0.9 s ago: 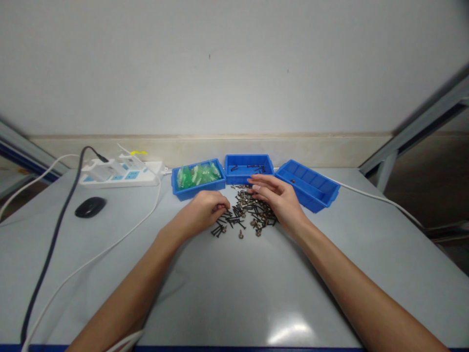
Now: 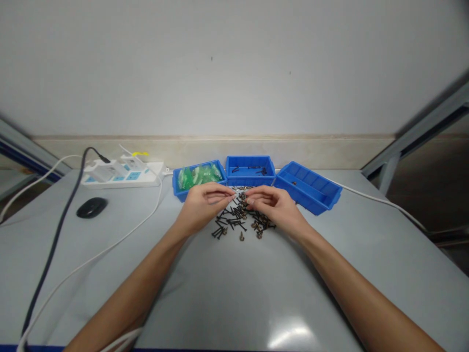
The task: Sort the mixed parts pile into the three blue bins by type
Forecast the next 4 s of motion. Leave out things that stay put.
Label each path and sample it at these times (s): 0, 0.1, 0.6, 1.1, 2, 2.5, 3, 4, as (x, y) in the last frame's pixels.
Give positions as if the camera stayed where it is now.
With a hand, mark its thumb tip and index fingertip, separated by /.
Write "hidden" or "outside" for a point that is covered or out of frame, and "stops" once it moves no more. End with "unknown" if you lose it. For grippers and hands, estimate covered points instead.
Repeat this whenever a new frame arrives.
black screw: hidden hidden hidden hidden (231, 202) (236, 195) (242, 197) hidden
left hand: (237, 199)/(234, 195) (237, 198)/(234, 193) (240, 203)/(237, 191) (228, 240)/(232, 214) (227, 202)/(234, 204) (236, 194)/(232, 192) (244, 201)/(236, 192) (219, 208)/(228, 206)
right hand: (246, 202)/(245, 195) (243, 207)/(242, 198) (244, 201)/(243, 196) (254, 189)/(254, 178) (256, 189)/(253, 184) (240, 207)/(241, 197) (246, 198)/(245, 194) (257, 189)/(257, 178)

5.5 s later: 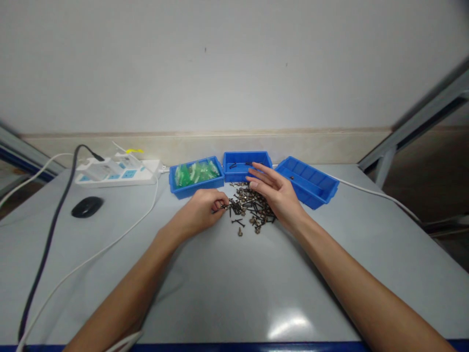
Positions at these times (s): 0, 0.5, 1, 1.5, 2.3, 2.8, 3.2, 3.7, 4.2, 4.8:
black screw: (226, 206) (231, 198) (232, 193) (236, 197) hidden hidden hidden hidden hidden hidden
black screw: hidden hidden hidden hidden hidden (228, 209) (231, 199) (237, 198) hidden hidden
left hand: (223, 208)/(229, 207) (227, 197)/(233, 198) (232, 193)/(230, 188) (235, 198)/(229, 183) (224, 204)/(227, 206) (221, 209)/(231, 210) (227, 203)/(235, 201) (238, 199)/(231, 196) (216, 208)/(219, 203) (236, 205)/(235, 203)
right hand: (250, 183)/(252, 164) (251, 187)/(248, 177) (239, 200)/(238, 191) (239, 201)/(237, 193) (251, 186)/(250, 176) (250, 188)/(248, 182) (250, 188)/(248, 183) (241, 199)/(240, 194) (247, 178)/(251, 167) (244, 197)/(242, 193)

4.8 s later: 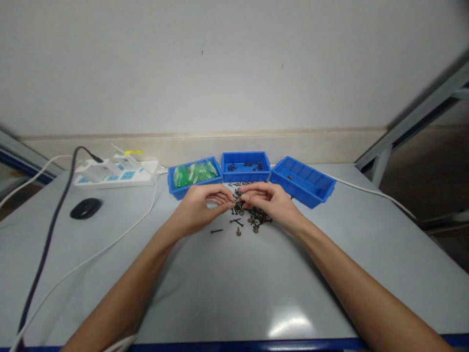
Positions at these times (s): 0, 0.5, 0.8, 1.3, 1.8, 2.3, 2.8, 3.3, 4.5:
long black screw: (216, 231) (216, 231) (219, 224) (222, 216) (234, 197) (235, 197) hidden hidden hidden
short brass screw: (235, 202) (240, 198) (268, 194) (315, 186) stops
black screw: hidden hidden hidden hidden hidden hidden (222, 206) (227, 199) (234, 203)
left hand: (234, 205)/(233, 203) (236, 206)/(232, 200) (220, 228)/(221, 222) (215, 218)/(228, 220) (233, 199)/(229, 197) (231, 202)/(230, 198) (217, 207)/(224, 209) (226, 200)/(228, 200) (234, 204)/(223, 194)
right hand: (242, 197)/(240, 193) (244, 194)/(242, 191) (288, 168)/(292, 158) (270, 174)/(270, 167) (241, 196)/(240, 192) (239, 195)/(238, 189) (249, 185)/(250, 170) (247, 189)/(246, 182) (240, 209)/(234, 201)

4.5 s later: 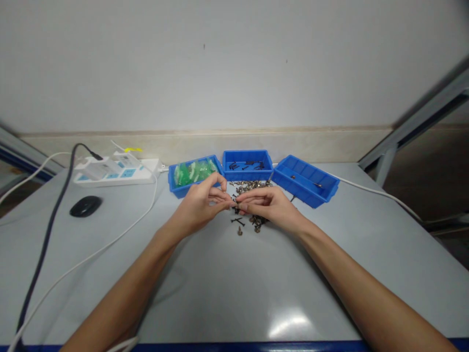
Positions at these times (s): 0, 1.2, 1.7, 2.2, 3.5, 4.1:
black screw: hidden hidden (228, 202) (230, 201) (243, 193) hidden
left hand: (236, 203)/(224, 192) (224, 206)/(224, 211) (226, 204)/(231, 203) (224, 202)/(233, 202) (229, 203)/(229, 192) (217, 205)/(223, 204)
right hand: (242, 208)/(235, 200) (254, 186)/(251, 177) (254, 185)/(251, 178) (255, 185)/(251, 179) (246, 190)/(244, 186) (257, 184)/(256, 177)

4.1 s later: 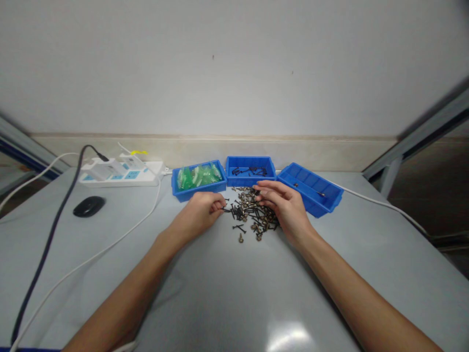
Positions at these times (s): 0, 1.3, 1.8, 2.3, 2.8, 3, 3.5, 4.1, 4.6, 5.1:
black screw: hidden (225, 199) (239, 204) hidden hidden hidden hidden hidden hidden hidden
black screw: hidden hidden hidden (223, 205) (236, 200) (239, 202) (246, 203) hidden hidden hidden
black screw: hidden hidden hidden hidden hidden hidden hidden (230, 207) (235, 202) (242, 207)
left hand: (219, 210)/(225, 209) (223, 202)/(229, 198) (236, 201)/(232, 191) (218, 204)/(225, 206) (232, 202)/(238, 197) (238, 204)/(235, 190) (232, 194)/(228, 190) (224, 209)/(234, 207) (231, 203)/(236, 192) (234, 212)/(237, 201)
right hand: (260, 191)/(259, 184) (256, 195)/(253, 191) (243, 207)/(242, 201) (256, 192)/(255, 176) (253, 201)/(248, 192) (246, 210)/(242, 201) (247, 202)/(246, 197) (256, 193)/(255, 182) (247, 207)/(244, 196) (246, 205)/(244, 201)

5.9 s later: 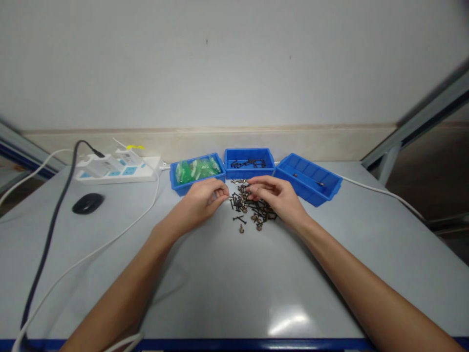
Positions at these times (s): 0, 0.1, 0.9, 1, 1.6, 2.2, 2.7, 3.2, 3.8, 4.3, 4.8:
black screw: hidden hidden (225, 208) (226, 209) (236, 196) hidden hidden hidden hidden hidden hidden
black screw: hidden hidden hidden hidden hidden (226, 203) (231, 198) (238, 197) hidden hidden hidden
left hand: (227, 195)/(228, 198) (231, 193)/(231, 194) (220, 213)/(222, 209) (219, 209)/(221, 212) (232, 197)/(232, 197) (222, 208)/(224, 206) (225, 200)/(228, 202) (234, 199)/(235, 196) (229, 206)/(233, 208) (232, 205)/(235, 207) (228, 204)/(233, 203)
right hand: (249, 189)/(246, 183) (245, 194)/(243, 187) (254, 180)/(255, 164) (254, 183)/(253, 171) (246, 194)/(243, 186) (254, 178)/(254, 164) (251, 186)/(248, 181) (243, 201)/(240, 194) (257, 180)/(255, 168) (257, 182)/(254, 177) (258, 181)/(254, 177)

